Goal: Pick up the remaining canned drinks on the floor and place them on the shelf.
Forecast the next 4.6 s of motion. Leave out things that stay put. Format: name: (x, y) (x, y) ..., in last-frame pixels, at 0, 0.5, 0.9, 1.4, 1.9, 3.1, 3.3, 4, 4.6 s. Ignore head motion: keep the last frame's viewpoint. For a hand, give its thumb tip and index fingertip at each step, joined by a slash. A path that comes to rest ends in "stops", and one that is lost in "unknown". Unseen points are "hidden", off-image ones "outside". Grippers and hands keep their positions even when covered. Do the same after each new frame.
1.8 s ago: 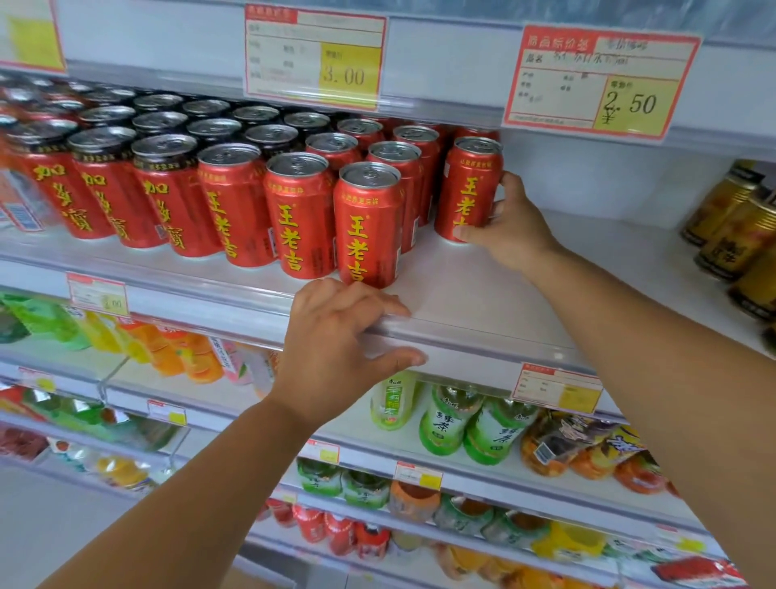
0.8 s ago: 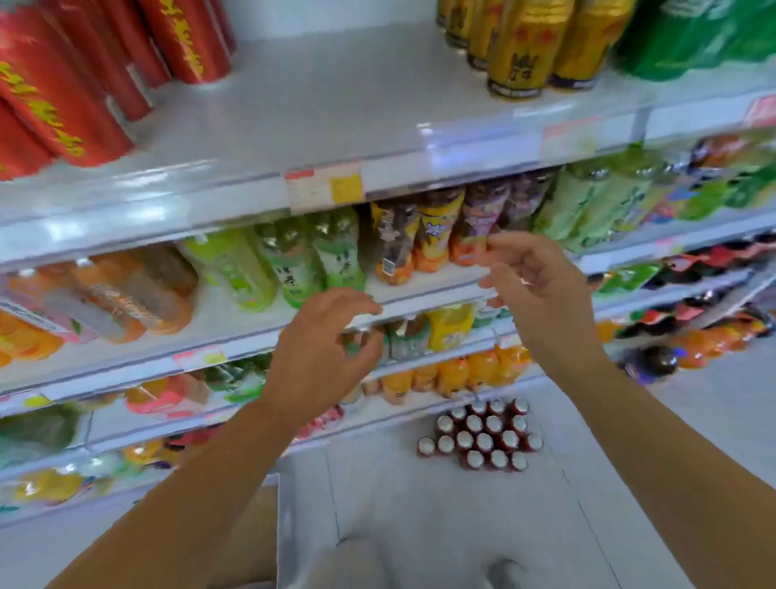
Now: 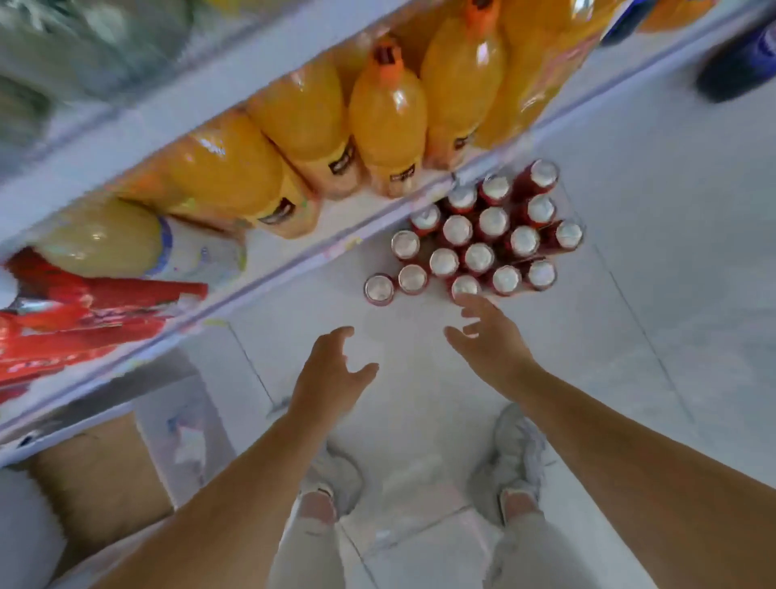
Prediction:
red Wanglaoji drink can: (380, 289) (381, 287) (360, 303) hidden hidden hidden hidden hidden hidden
red Wanglaoji drink can: (412, 278) (411, 277) (409, 296) hidden hidden hidden hidden hidden hidden
left hand: (377, 361)/(352, 326) (394, 311)/(372, 269) (383, 323)/(353, 296) unknown
right hand: (444, 325)/(456, 298) (403, 295)/(421, 254) (392, 310)/(421, 281) unknown

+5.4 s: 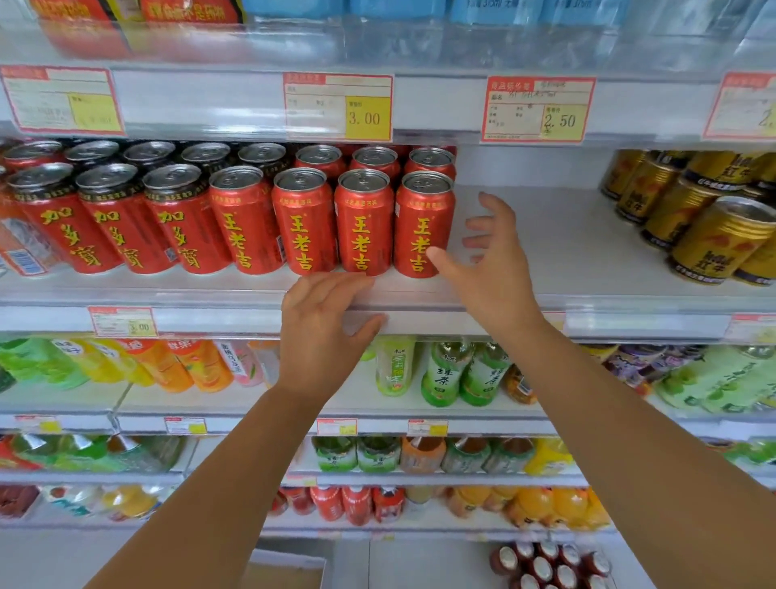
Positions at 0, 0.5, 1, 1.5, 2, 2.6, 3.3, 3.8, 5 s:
red Wanglaoji drink can: hidden (538, 585) (538, 585) (530, 588) (536, 587) (630, 482) (428, 321) (422, 283) (434, 261)
red Wanglaoji drink can: hidden outside outside outside outside (728, 526) (627, 276) (533, 222) (480, 162)
left hand: (381, 313)/(366, 281) (560, 521)/(554, 501) outside outside/(529, 571) outside/(534, 578) (638, 521)/(624, 469) (476, 351)/(422, 280) (457, 294)/(414, 252) (482, 273)/(428, 218)
right hand: (429, 249)/(477, 198) (701, 549)/(699, 526) outside outside outside (687, 536)/(706, 516) (580, 288)/(621, 236) (517, 223)/(541, 187) (468, 169)/(485, 155)

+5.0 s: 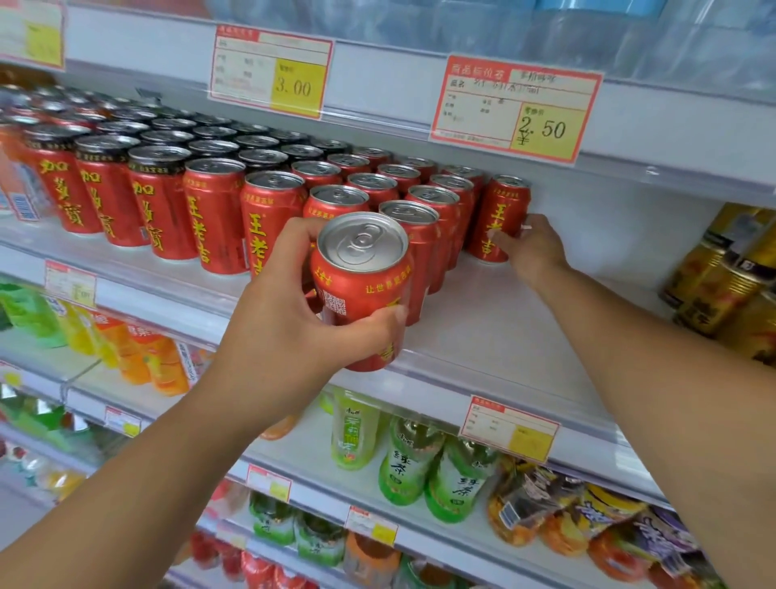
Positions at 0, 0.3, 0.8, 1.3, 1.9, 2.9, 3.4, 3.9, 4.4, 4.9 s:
red Wanglaoji drink can: (361, 289) (399, 299) (522, 287) (498, 259) (495, 234) hidden hidden hidden hidden (495, 229)
red Wanglaoji drink can: (500, 219) (509, 204) (509, 204) (509, 204) hidden hidden hidden hidden hidden hidden
left hand: (415, 320)/(368, 235) (444, 323)/(400, 238) (490, 339)/(475, 276) (404, 377)/(391, 343) (399, 375)/(388, 342) outside outside outside outside outside/(733, 565)
right hand: (490, 228)/(517, 220) (507, 237)/(515, 216) (476, 320)/(522, 256) (473, 287)/(523, 230) (465, 254)/(519, 222) outside outside outside outside outside

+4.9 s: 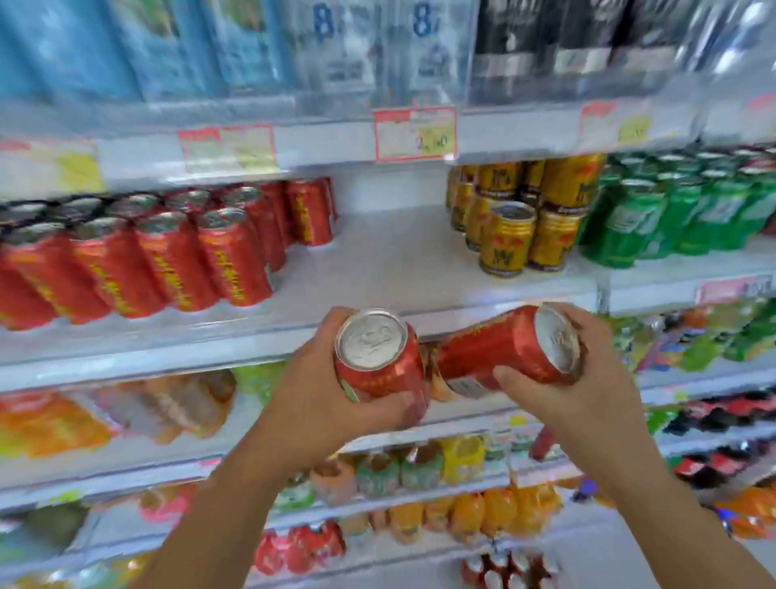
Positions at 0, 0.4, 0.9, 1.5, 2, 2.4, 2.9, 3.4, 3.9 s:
red Wanglaoji drink can: (381, 366) (212, 296) (184, 280) (186, 275) (199, 275) (292, 247) (292, 254) (292, 249) hidden
red Wanglaoji drink can: (507, 351) (316, 243) (273, 242) (269, 230) (206, 202) (206, 202) (206, 202) (206, 202) hidden
left hand: (417, 413)/(393, 337) (245, 304)/(213, 258) (214, 283)/(183, 246) (216, 278)/(190, 251) (223, 279)/(190, 243) (271, 276)/(238, 229) (265, 335)/(249, 318) (259, 331)/(248, 312) (457, 497)/(460, 482)
right hand: (492, 375)/(538, 310) (331, 255)/(354, 206) (299, 272)/(326, 206) (298, 261)/(324, 218) (287, 249)/(308, 200) (273, 289)/(294, 235) (274, 285)/(304, 235) (281, 278)/(310, 241) (560, 466)/(555, 449)

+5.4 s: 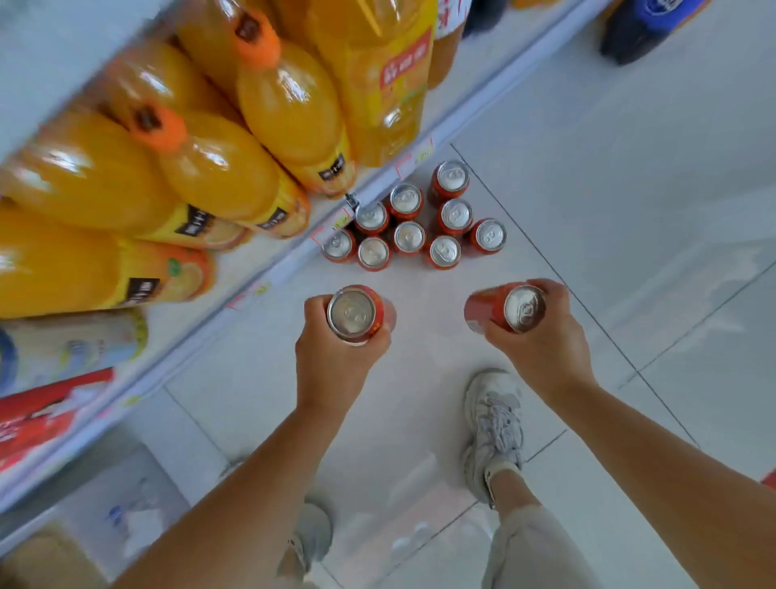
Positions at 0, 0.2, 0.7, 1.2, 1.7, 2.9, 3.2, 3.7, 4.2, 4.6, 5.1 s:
red Wanglaoji drink can: (358, 313) (191, 341) hidden hidden hidden hidden hidden hidden hidden hidden hidden
red Wanglaoji drink can: (507, 308) (578, 301) hidden hidden hidden hidden hidden hidden hidden hidden hidden
left hand: (394, 322)/(348, 305) (279, 375)/(152, 321) unknown
right hand: (485, 318)/(526, 285) (529, 337)/(657, 257) unknown

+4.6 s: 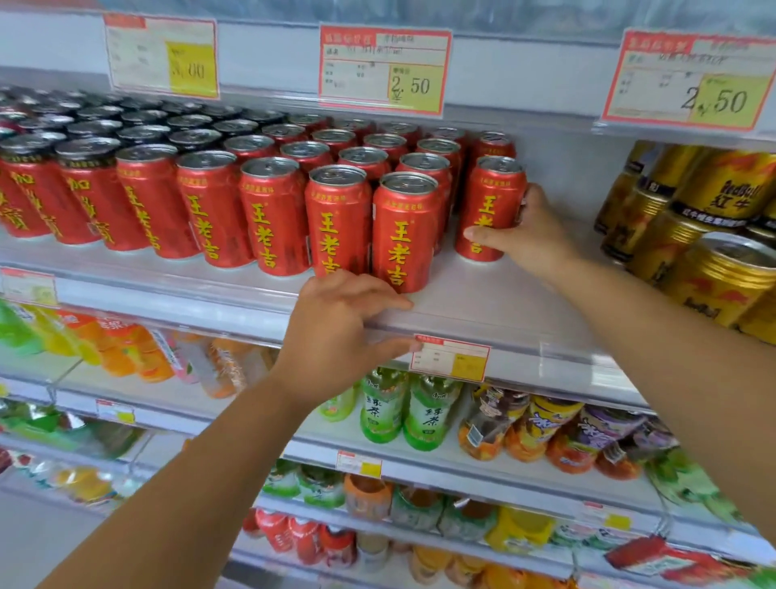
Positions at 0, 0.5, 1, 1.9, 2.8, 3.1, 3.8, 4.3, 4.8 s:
red Wanglaoji drink can: (490, 209) (484, 192) (489, 185) stops
red Wanglaoji drink can: outside outside outside outside outside outside (540, 358) (346, 288) (386, 283)
red Wanglaoji drink can: outside outside outside outside outside outside (735, 427) (521, 238) (498, 234)
left hand: (421, 341)/(410, 306) (423, 341)/(410, 302) (516, 517)/(529, 493) outside outside outside (601, 419)/(525, 306) (375, 303)/(353, 228) (421, 291)/(386, 219)
right hand: (462, 236)/(498, 193) (457, 215)/(502, 190) (704, 467)/(717, 442) outside outside outside (711, 451)/outside (494, 245)/(539, 190) (477, 260)/(524, 201)

